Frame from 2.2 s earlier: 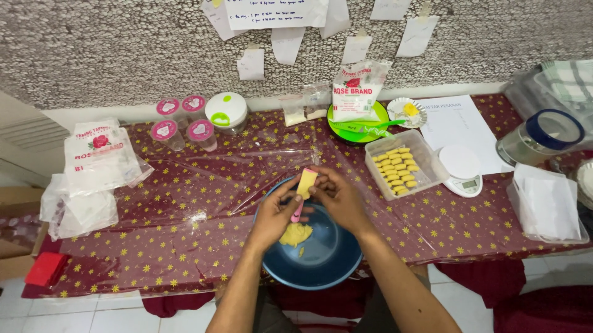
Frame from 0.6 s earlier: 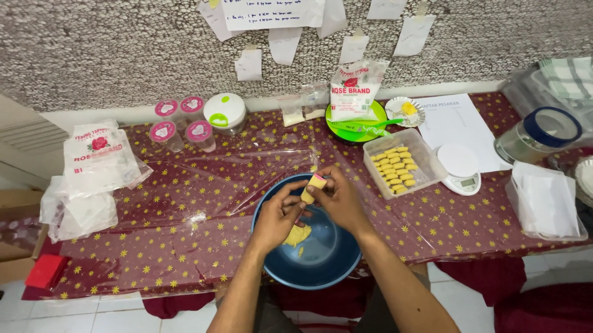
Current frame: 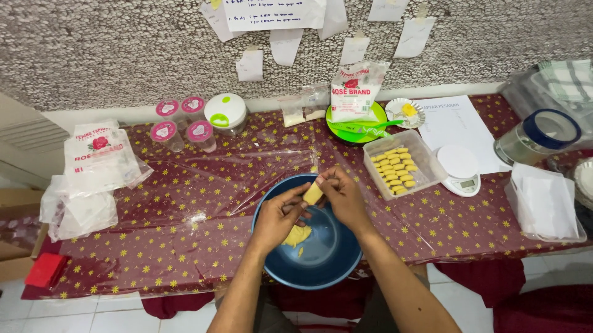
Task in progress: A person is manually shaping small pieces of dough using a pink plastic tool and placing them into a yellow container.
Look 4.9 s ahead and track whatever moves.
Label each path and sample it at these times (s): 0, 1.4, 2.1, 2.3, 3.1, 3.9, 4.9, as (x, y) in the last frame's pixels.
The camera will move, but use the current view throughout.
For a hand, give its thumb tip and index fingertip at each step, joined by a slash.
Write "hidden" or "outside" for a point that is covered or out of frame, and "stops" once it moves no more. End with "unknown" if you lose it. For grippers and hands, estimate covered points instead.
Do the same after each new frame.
pink plastic shaping tool: (319, 180) (303, 196) (304, 200) (303, 202) (302, 193) stops
small yellow dough piece: (313, 193) (312, 181) stops
right hand: (318, 179)/(319, 179) (304, 197)/(318, 166) (305, 195)/(320, 169) (303, 196)/(319, 170) (307, 195)/(317, 167) (309, 193)/(317, 165) (308, 189)/(316, 171)

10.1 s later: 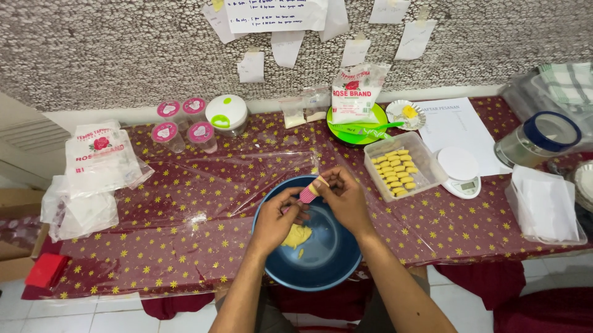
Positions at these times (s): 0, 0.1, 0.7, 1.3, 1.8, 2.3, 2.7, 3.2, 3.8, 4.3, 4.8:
left hand: (299, 205)/(306, 191) (298, 205)/(305, 191) (297, 204)/(305, 191) (297, 204)/(303, 191) (292, 200)/(293, 178) (294, 201)/(302, 180) (292, 202)/(303, 178) (293, 206)/(307, 182) (293, 209)/(302, 177) (295, 213)/(309, 188) (289, 208)/(300, 183)
right hand: (315, 184)/(322, 178) (313, 186)/(322, 177) (316, 184)/(321, 177) (318, 184)/(318, 174) (311, 191)/(314, 169) (314, 189)/(317, 168) (316, 186)/(317, 171) (317, 186)/(316, 174) (314, 187)/(313, 179) (314, 188)/(316, 185) (312, 190)/(308, 175)

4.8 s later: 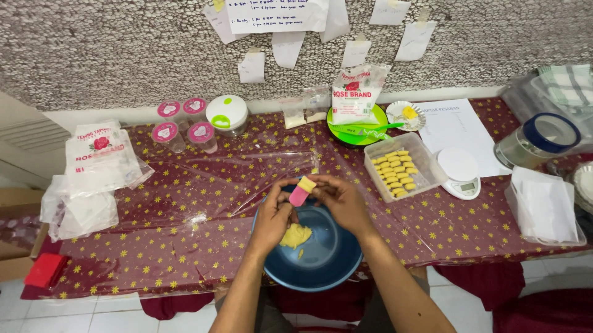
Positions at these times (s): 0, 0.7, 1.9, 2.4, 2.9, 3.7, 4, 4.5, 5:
right hand: (311, 191)/(307, 175) (313, 188)/(313, 180) (313, 192)/(310, 177) (315, 188)/(311, 179) (315, 189)/(314, 182) stops

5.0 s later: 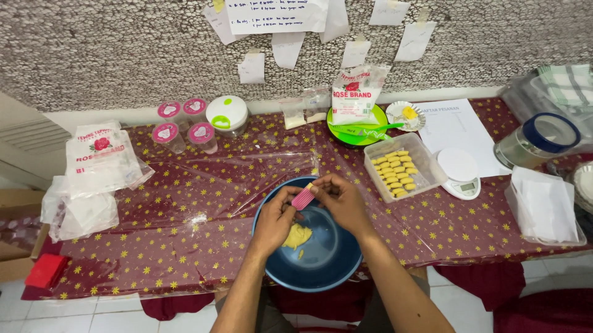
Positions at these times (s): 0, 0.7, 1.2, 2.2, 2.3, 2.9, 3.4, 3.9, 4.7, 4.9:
left hand: (290, 210)/(304, 192) (287, 211)/(303, 181) (292, 203)/(300, 182) (295, 204)/(303, 182) (295, 203)/(303, 183) (302, 201)/(307, 191) (298, 201)/(303, 190) (300, 204)/(303, 194) (291, 198)/(298, 177) (294, 201)/(298, 180)

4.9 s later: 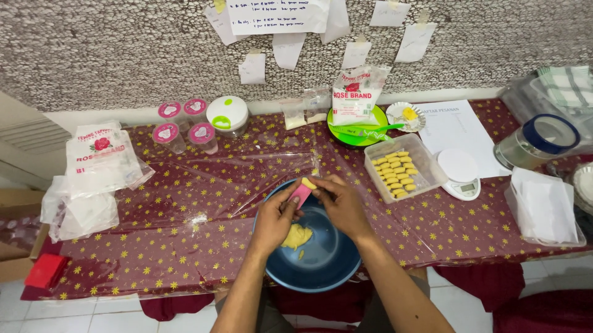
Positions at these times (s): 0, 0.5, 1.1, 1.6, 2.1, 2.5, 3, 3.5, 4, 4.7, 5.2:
pink plastic shaping tool: (300, 194) (300, 194) (300, 195) (297, 196) (299, 195) (302, 195) (302, 196) (305, 195) (297, 187) (298, 197) (299, 208)
small yellow dough piece: (309, 183) (309, 183) (308, 184) (308, 188) (310, 185) (314, 184) (356, 165) (413, 165) hidden hidden hidden
lump of yellow dough: (296, 236) (296, 236) (296, 236) (296, 236) (296, 236) (296, 236) (296, 236) (296, 236) (296, 236) (296, 238) (304, 225)
left hand: (294, 201)/(299, 180) (295, 200)/(300, 179) (300, 201)/(301, 182) (298, 202)/(303, 183) (298, 203)/(305, 181) (300, 206)/(306, 181) (297, 203)/(303, 184) (301, 203)/(308, 183) (293, 195)/(291, 173) (294, 210)/(306, 207) (306, 231)/(298, 223)
right hand: (313, 190)/(308, 177) (312, 191)/(313, 177) (312, 192)/(311, 187) (305, 195)/(308, 183) (308, 192)/(310, 179) (310, 190)/(311, 177) (357, 169)/(360, 160) (418, 180)/(412, 172) (417, 180)/(410, 166) (303, 243)/(304, 231) (302, 230)/(301, 224)

